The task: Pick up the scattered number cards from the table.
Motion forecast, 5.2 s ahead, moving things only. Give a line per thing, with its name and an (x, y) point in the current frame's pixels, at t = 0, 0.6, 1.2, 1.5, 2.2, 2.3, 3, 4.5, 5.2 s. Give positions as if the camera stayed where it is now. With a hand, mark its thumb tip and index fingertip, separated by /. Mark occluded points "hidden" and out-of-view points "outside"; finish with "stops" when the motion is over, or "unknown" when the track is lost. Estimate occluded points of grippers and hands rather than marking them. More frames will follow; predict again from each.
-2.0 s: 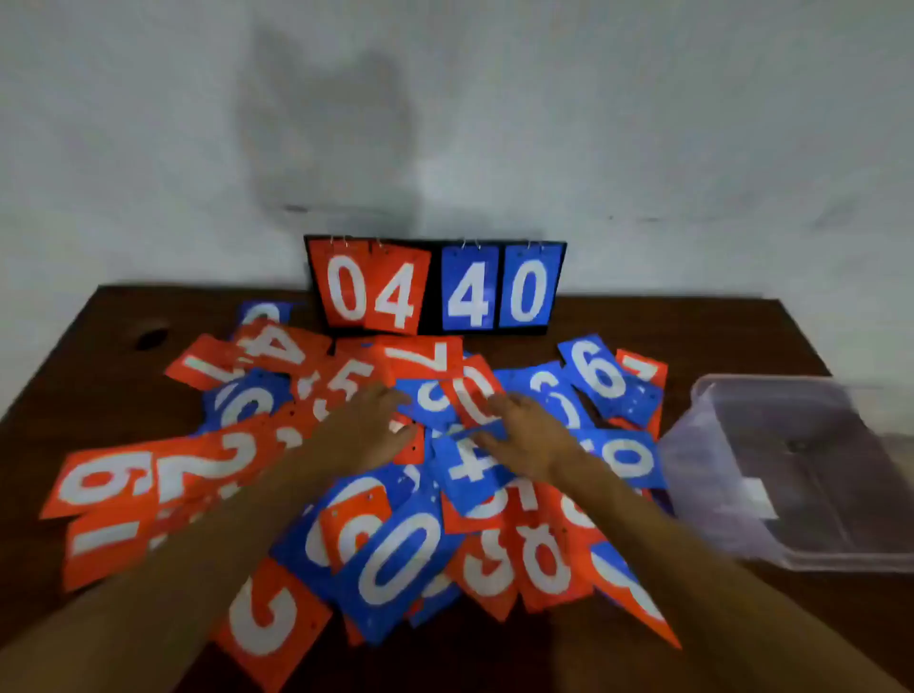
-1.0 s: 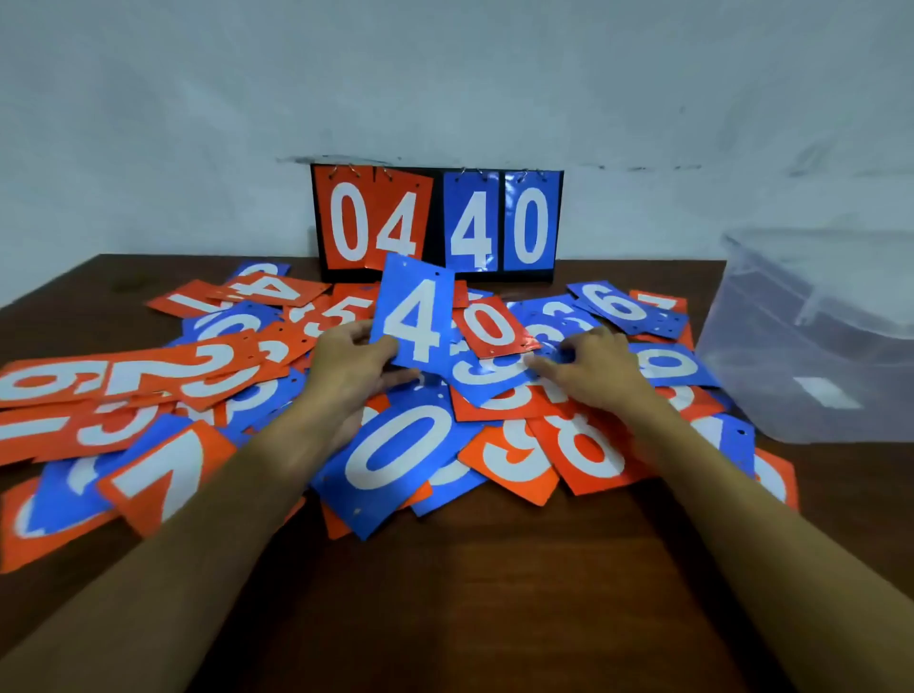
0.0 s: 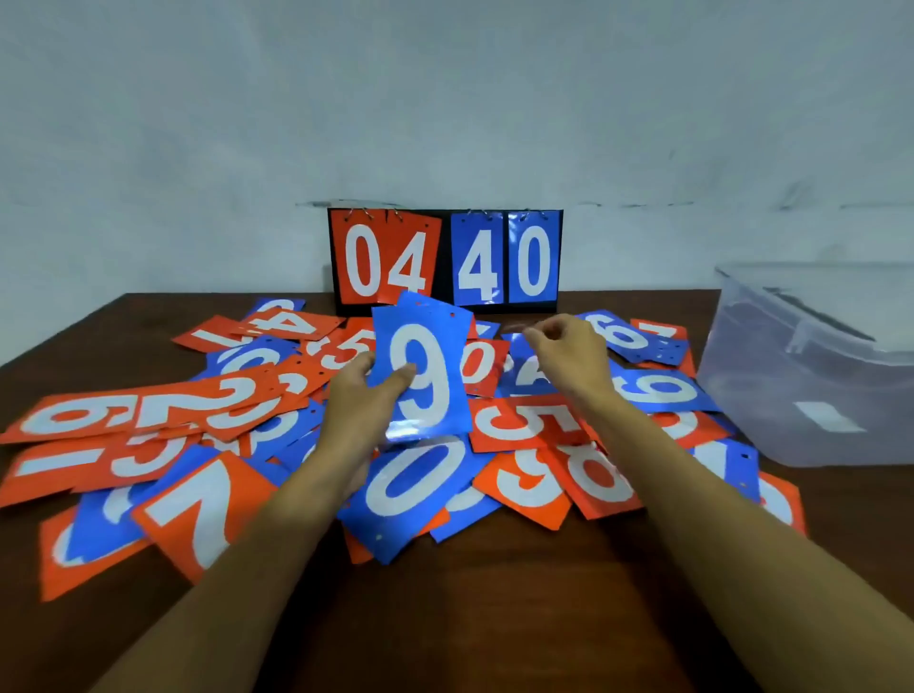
blue number 9 card: (421, 372) (381, 367) (392, 369) (424, 373) hidden hidden hidden hidden hidden
red number 0 card: (481, 364) (492, 371) (506, 314) (474, 428) (412, 358) (415, 362) hidden hidden hidden
red number 5 card: (521, 423) (521, 423) (521, 423) (521, 423) (549, 462) (546, 455) (468, 408) hidden hidden
blue number 5 card: hidden hidden hidden hidden hidden hidden (544, 451) (420, 368) hidden
blue number 6 card: hidden hidden hidden hidden (531, 386) (531, 386) hidden (524, 386) (424, 381)
left hand: (412, 357)/(405, 351) (372, 353)/(368, 345) (386, 351)/(378, 343) (409, 349)/(423, 364) (402, 348)/(403, 342) (407, 349)/(407, 341) (456, 390)/(455, 384) (417, 355)/(413, 352) (422, 356)/(421, 360)
right hand: (527, 324)/(530, 338) (502, 374)/(523, 361) (536, 324)/(537, 316) (467, 369)/(464, 351) (551, 437)/(551, 412) (553, 434)/(555, 411) (475, 341)/(494, 321) (521, 420)/(523, 383) (443, 410)/(428, 402)

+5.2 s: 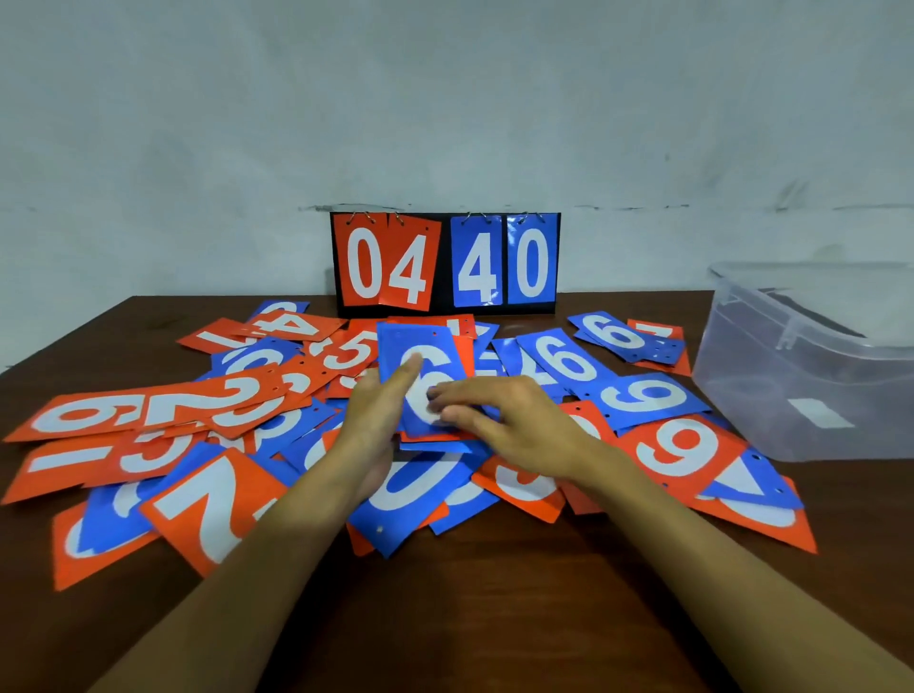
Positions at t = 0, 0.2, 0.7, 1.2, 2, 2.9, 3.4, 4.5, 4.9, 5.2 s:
blue number 6 card: (424, 379) (412, 376) (429, 383) (452, 390) hidden hidden hidden hidden hidden hidden
red number 8 card: (586, 450) (586, 450) (587, 442) (516, 429) (491, 430) hidden hidden hidden hidden hidden
red card with 9 and 7: (683, 450) (683, 450) (683, 450) (683, 450) (729, 507) (445, 375) (426, 376) hidden hidden hidden
red number 9 card: (524, 486) (524, 486) (524, 486) (524, 486) (524, 486) (535, 467) (559, 447) (460, 392) (434, 383) (439, 394)
blue card with 6 and 7: (644, 396) (644, 396) (644, 396) (644, 396) (644, 396) (644, 396) hidden (590, 412) (577, 340) (500, 390)
left hand: (422, 355)/(421, 359) (408, 371)/(409, 363) (428, 369)/(420, 358) (498, 405)/(475, 374) (462, 387)/(456, 360) (426, 364)/(416, 348) (413, 356)/(398, 334) (461, 378)/(442, 359) (431, 370)/(410, 354) (469, 371)/(449, 365)
right hand: (442, 407)/(427, 399) (508, 361)/(502, 347) (559, 402)/(565, 369) (518, 355)/(537, 348) (629, 428)/(610, 429) (547, 442)/(575, 419) (552, 428)/(558, 378) (580, 436)/(590, 398) (617, 307)/(612, 304) (535, 348)/(529, 357)

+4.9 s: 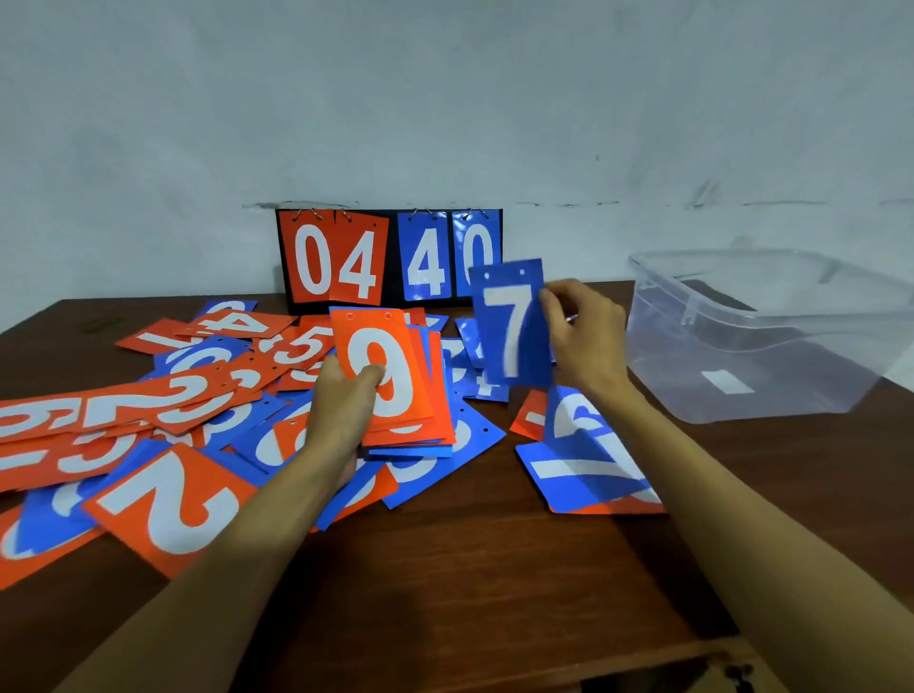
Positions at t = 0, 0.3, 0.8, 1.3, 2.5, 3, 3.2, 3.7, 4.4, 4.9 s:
blue card with 6 and 7: (511, 323) (442, 371) (451, 391) (421, 361) hidden hidden hidden hidden hidden hidden
blue card with 6 and 9: (578, 414) (578, 414) (582, 413) (548, 320) (453, 375) (428, 375) (434, 380) hidden hidden hidden
blue number 7 card: (583, 470) (583, 470) (583, 470) (583, 470) (583, 470) (591, 435) (540, 401) (458, 397) (419, 384) hidden
red number 8 card: hidden hidden (656, 480) (656, 480) (656, 480) (656, 480) (656, 480) (625, 466) (492, 371) (435, 371)
red number 1 card: (531, 416) (531, 416) (531, 416) (531, 416) (531, 416) (531, 416) (531, 416) (531, 416) (531, 416) (579, 431)
left hand: (378, 357)/(359, 343) (413, 355)/(395, 352) (439, 376)/(430, 360) (404, 354)/(400, 349) (444, 371)/(429, 364) (439, 382)/(415, 362) (434, 388)/(422, 368) (429, 379)/(432, 376) (419, 355)/(408, 349) (398, 367)/(391, 352)
right hand: (547, 292)/(544, 290) (476, 332)/(471, 342) (574, 408)/(587, 383) (582, 299)/(591, 297) (543, 393)/(583, 382) (577, 381)/(588, 361) (533, 343)/(538, 322) (551, 439)/(544, 411) (488, 358)/(487, 350) (524, 414)/(547, 394)

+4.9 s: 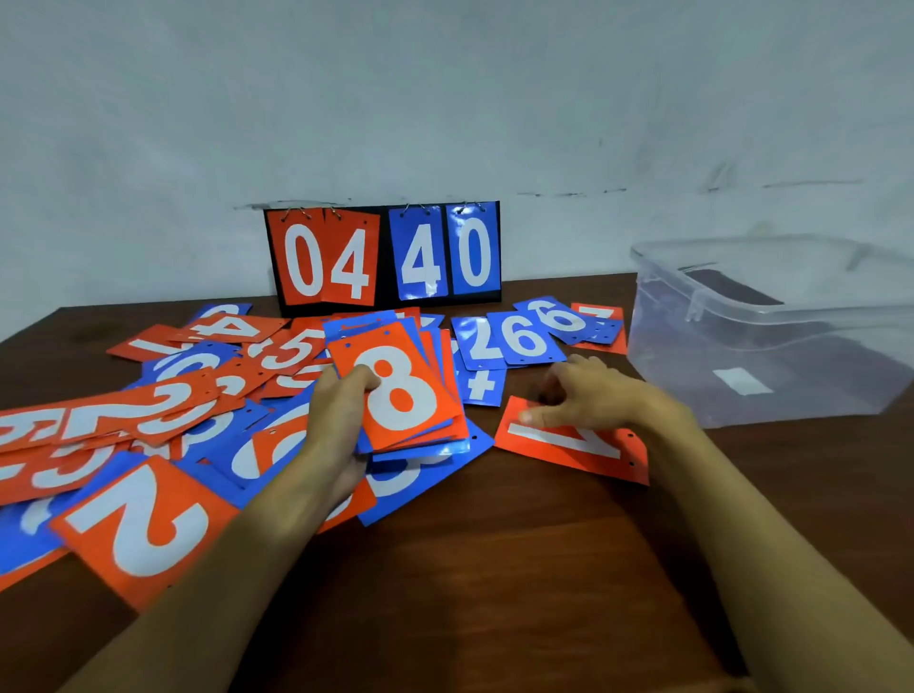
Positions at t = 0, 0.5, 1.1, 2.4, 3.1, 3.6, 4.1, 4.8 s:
red number 1 card: (571, 440) (533, 359) (422, 340) (328, 363) (351, 374) hidden hidden hidden
blue number 7 card: hidden hidden hidden (474, 365) (460, 314) (392, 379) (359, 371) (399, 378)
blue card with 4 and 3: (481, 386) (481, 386) (481, 386) (481, 386) (481, 386) (486, 381) (486, 353) (483, 289)
left hand: (380, 373)/(374, 356) (383, 367)/(364, 345) (385, 356)/(353, 338) (361, 369)/(328, 350) (375, 380)/(361, 365) (389, 370)/(377, 358) (369, 375)/(353, 358) (402, 383)/(395, 359)
right hand: (517, 420)/(544, 397) (545, 343)/(534, 324) (467, 366)/(492, 403) (458, 384)/(482, 364) (494, 331)/(484, 316) (480, 382)/(487, 339) (529, 345)/(525, 350) (530, 315)/(528, 316)

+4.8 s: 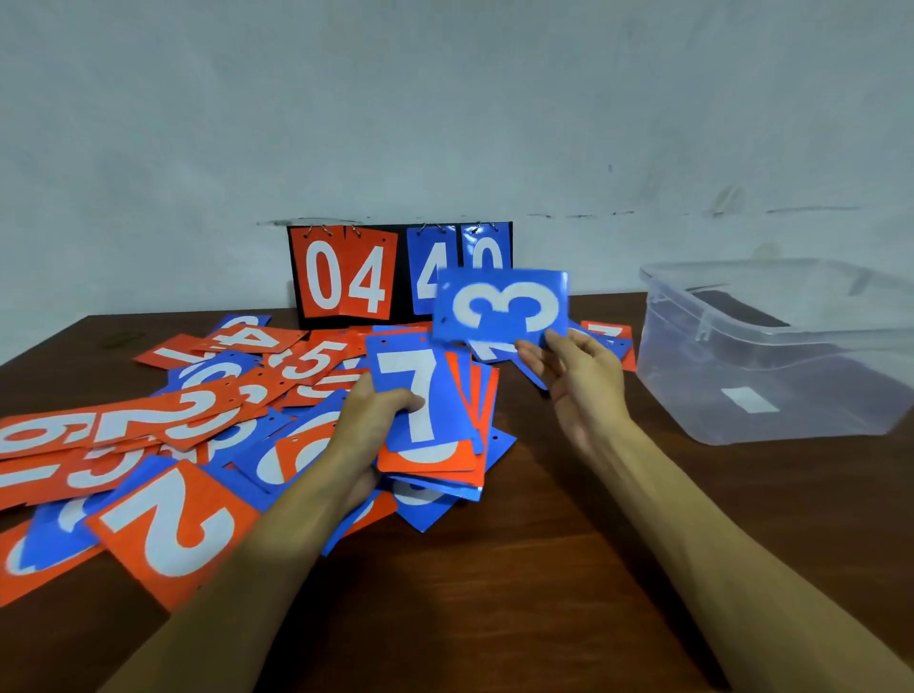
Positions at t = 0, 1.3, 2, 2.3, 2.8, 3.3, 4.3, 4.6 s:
blue card with 4 and 3: (500, 306) (410, 404) (397, 401) hidden hidden hidden hidden hidden
blue card with 9 and 8: hidden (550, 379) (469, 400) (428, 400) (396, 388) (395, 371) hidden hidden
blue number 2 card: hidden (512, 314) (495, 567) (495, 567) (492, 550) (489, 326) (367, 376) (377, 396)
blue number 3 card: (448, 470) (448, 470) (448, 470) (448, 470) (448, 470) (448, 470) (519, 408) (485, 411)
left hand: (422, 395)/(415, 371) (411, 393)/(396, 383) (407, 363)/(405, 368) (413, 383)/(400, 369) (400, 386)/(387, 369) (392, 375)/(385, 358) (350, 367)/(332, 353) (367, 381)/(361, 365)
right hand: (545, 332)/(544, 332) (619, 351)/(606, 352) (490, 345)/(494, 326) (469, 363)/(487, 345) (512, 523)/(498, 480) (508, 373)/(502, 350) (541, 365)/(539, 349) (500, 342)/(501, 339)

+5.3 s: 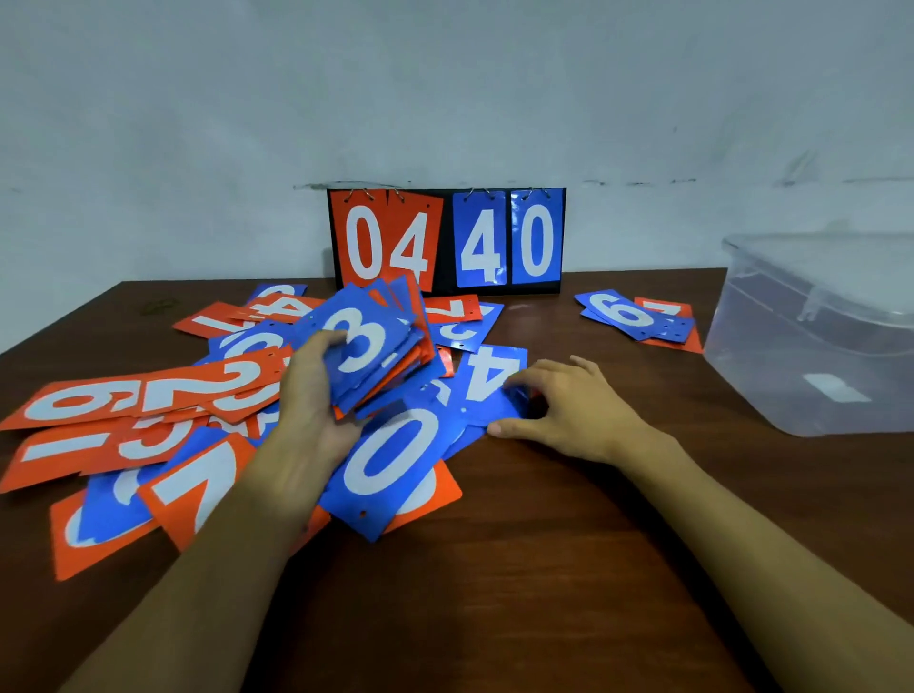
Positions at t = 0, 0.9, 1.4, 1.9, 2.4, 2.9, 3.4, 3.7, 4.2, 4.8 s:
blue card with 4 and 3: (493, 380) (482, 414) (368, 337) (425, 367) (474, 414) hidden hidden hidden hidden hidden
blue card with 2 and 1: hidden hidden (476, 395) (560, 303) (525, 385) (463, 385) (473, 383) (500, 353) (450, 350) (405, 355)
red number 3 card: hidden hidden (519, 359) (519, 359) (519, 359) (519, 359) (519, 359) (519, 359) (519, 359) (551, 364)
left hand: (360, 331)/(371, 330) (465, 358)/(458, 353) (374, 332)/(391, 331) (426, 354)/(412, 353) (471, 387)/(460, 370) (445, 355)/(464, 368) (462, 364)/(433, 337) (496, 339)/(469, 296) (455, 351)/(440, 327) (408, 352)/(399, 333)
right hand: (489, 421)/(502, 381) (511, 358)/(512, 325) (488, 433)/(489, 390) (601, 335)/(599, 310) (539, 346)/(525, 321) (519, 366)/(493, 348) (487, 356)/(495, 380) (521, 343)/(515, 322) (537, 338)/(533, 338) (571, 342)/(583, 323)

